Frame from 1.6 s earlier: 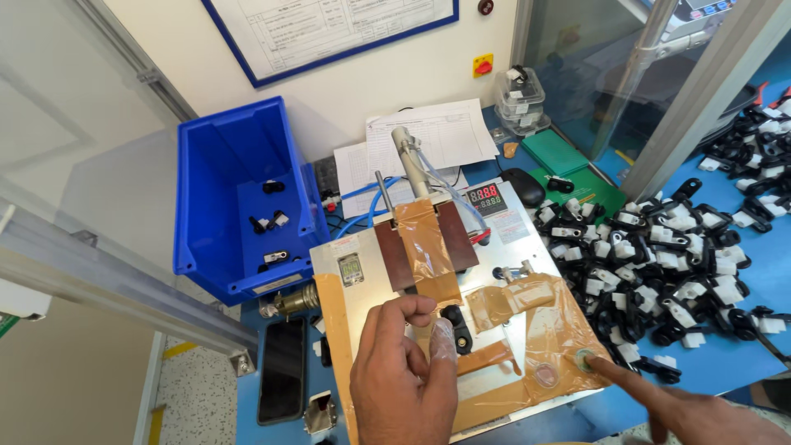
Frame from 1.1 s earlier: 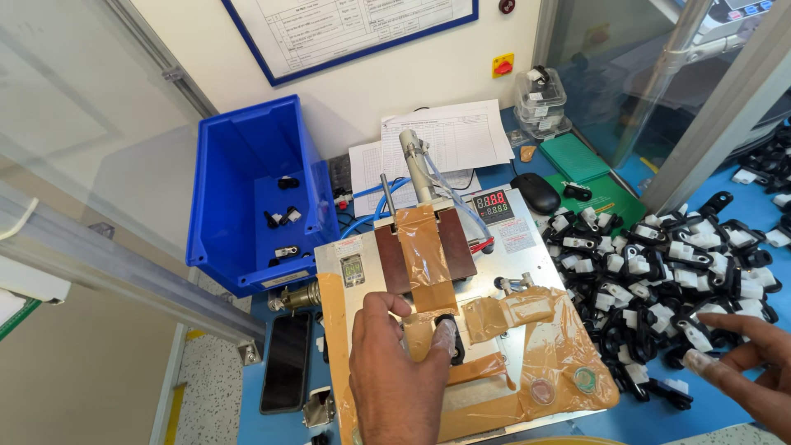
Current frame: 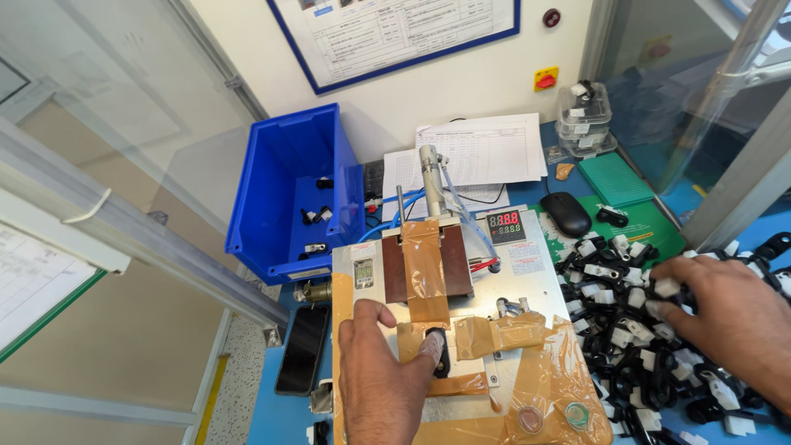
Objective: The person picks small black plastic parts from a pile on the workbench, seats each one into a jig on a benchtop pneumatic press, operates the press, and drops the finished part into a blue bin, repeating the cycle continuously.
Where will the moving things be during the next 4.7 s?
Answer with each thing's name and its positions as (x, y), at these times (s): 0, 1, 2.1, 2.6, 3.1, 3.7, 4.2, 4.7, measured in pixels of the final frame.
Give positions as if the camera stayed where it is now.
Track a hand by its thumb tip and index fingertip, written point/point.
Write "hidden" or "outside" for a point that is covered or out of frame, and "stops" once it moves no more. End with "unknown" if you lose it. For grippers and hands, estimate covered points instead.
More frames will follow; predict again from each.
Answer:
black plastic part with white clip: (438, 352) (438, 352) (438, 352) (456, 363) (294, 279) (331, 304) (310, 233) (297, 251)
black plastic part with white clip: (667, 289) hidden (655, 444) outside (445, 363) (458, 356) (479, 368) (500, 379)
left hand: (439, 344)/(388, 322) (451, 351)/(444, 328) (445, 349)/(449, 325) (448, 348)/(454, 323) (298, 268)/(285, 255) (314, 302)/(307, 296) (306, 244)/(303, 233) (393, 431)/(363, 402)
right hand: (661, 312)/(665, 279) outside outside outside (480, 358)/(498, 339) (495, 352)/(515, 336) outside/(624, 425) (533, 392)/(562, 365)

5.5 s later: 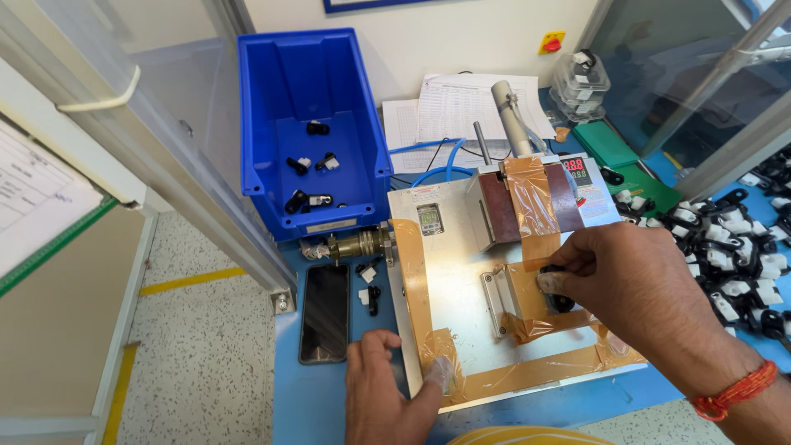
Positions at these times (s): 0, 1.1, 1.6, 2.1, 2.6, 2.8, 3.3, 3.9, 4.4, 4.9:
black plastic part with white clip: hidden hidden hidden hidden hidden hidden hidden (673, 270) (703, 320) (673, 401)
left hand: (440, 369)/(395, 337) (452, 347)/(412, 310) (512, 324)/(479, 286) (525, 317)/(491, 276) (523, 293)/(480, 259) (533, 278)/(478, 250) (529, 278)/(480, 240) (521, 284)/(483, 246) (530, 283)/(499, 242) (546, 287)/(531, 268)
right hand: (545, 282)/(560, 268) (627, 428)/(644, 346) (636, 420)/(623, 349) (634, 412)/(612, 348) (660, 378)/(667, 324) (665, 366)/(675, 326) (661, 331)/(671, 314) (637, 288)/(655, 265) (679, 317)/(669, 300) (649, 405)/(623, 343)

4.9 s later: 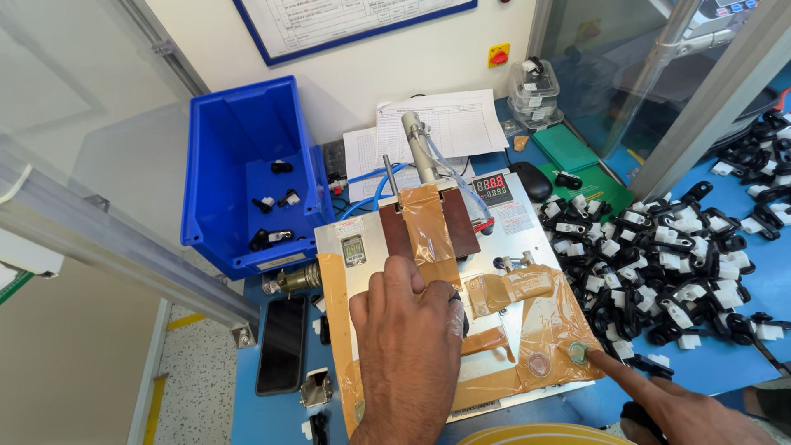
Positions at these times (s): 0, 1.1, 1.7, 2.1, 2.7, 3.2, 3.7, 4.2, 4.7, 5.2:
black plastic part with white clip: (460, 315) (468, 318) (324, 317) (295, 203) (291, 217) stops
black plastic part with white clip: (640, 418) (588, 417) (434, 319) (448, 315) (455, 313) stops
left hand: (459, 311)/(447, 292) (445, 309)/(447, 276) (306, 314)/(282, 291) (271, 201)/(260, 194) (386, 348)/(369, 325) (415, 309)/(397, 279) (438, 328)/(410, 297) (444, 311)/(391, 297) (440, 306)/(388, 290) (435, 314)/(392, 294)
right hand: (629, 421)/(602, 354) (596, 406)/(604, 390) (461, 300)/(474, 290) (497, 306)/(513, 290) (613, 442)/(618, 359) (625, 438)/(608, 361) (615, 388)/(582, 337) (645, 350)/(654, 316) (661, 347)/(677, 324) (661, 318)/(659, 290)

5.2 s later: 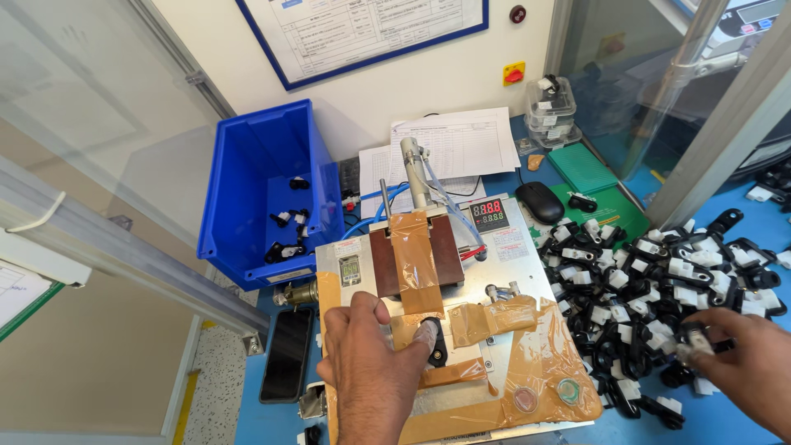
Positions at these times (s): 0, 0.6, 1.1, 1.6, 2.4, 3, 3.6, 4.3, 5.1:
black plastic part with white clip: (434, 341) (434, 341) (434, 341) (434, 341) (452, 327) (326, 333) (291, 219) (310, 216) (310, 216)
black plastic part with white clip: (695, 339) (661, 395) outside (617, 417) (546, 379) (486, 338) (488, 335) (488, 335) (473, 339)
left hand: (429, 339)/(387, 316) (434, 329)/(403, 306) (441, 335)/(433, 319) (445, 339)/(438, 324) (436, 296)/(423, 266) (315, 353)/(296, 335) (290, 225)/(271, 212) (391, 427)/(358, 405) (388, 438)/(357, 405)
right hand: (691, 355)/(690, 324) (650, 415)/(651, 393) outside/(596, 382) (601, 438)/(613, 411) (551, 380)/(566, 367) (463, 330)/(479, 321) (487, 349)/(501, 312) outside/(596, 391) (505, 332)/(523, 330)

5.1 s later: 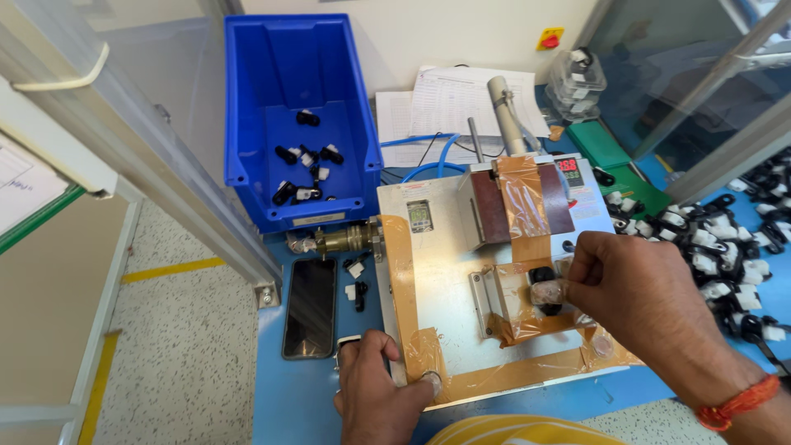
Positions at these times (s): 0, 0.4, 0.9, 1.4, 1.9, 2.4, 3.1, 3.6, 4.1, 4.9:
left hand: (433, 387)/(395, 356) (427, 326)/(389, 297) (430, 361)/(393, 322) (492, 314)/(455, 272) (508, 296)/(472, 254) (512, 289)/(470, 255) (390, 383)/(344, 376) (398, 383)/(345, 372) (420, 386)/(358, 355) (443, 344)/(387, 280)
right hand: (566, 286)/(586, 284) (548, 288)/(587, 294) (606, 387)/(638, 332) (609, 428)/(615, 350) (619, 402)/(587, 352) (611, 400)/(581, 341) (619, 399)/(574, 341) (601, 399)/(577, 353) (555, 289)/(583, 290) (544, 292)/(583, 302)

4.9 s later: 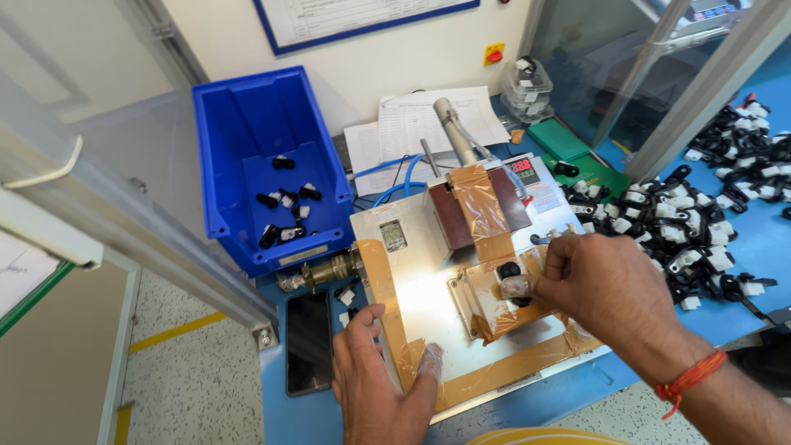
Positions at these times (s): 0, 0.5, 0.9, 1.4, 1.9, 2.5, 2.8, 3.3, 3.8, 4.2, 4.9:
black plastic part with white clip: (514, 283) (510, 284) (510, 284) (510, 284) (510, 284) (510, 284) (510, 284) (574, 233) hidden hidden (556, 302)
left hand: (436, 354)/(374, 301) (432, 350)/(373, 304) (449, 334)/(394, 287) (464, 331)/(408, 282) (465, 333)/(411, 286) (413, 368)/(352, 335) (403, 397)/(338, 365) (407, 389)/(338, 355) (423, 399)/(344, 352) (420, 394)/(350, 358) (427, 397)/(357, 354)
right hand: (522, 286)/(559, 289) (614, 409)/(625, 322) (615, 413)/(607, 333) (618, 413)/(604, 335) (624, 395)/(595, 330) (610, 411)/(573, 332) (547, 297)/(542, 269) (579, 248)/(576, 228) (630, 400)/(592, 325) (633, 398)/(592, 339) (563, 304)/(573, 276)

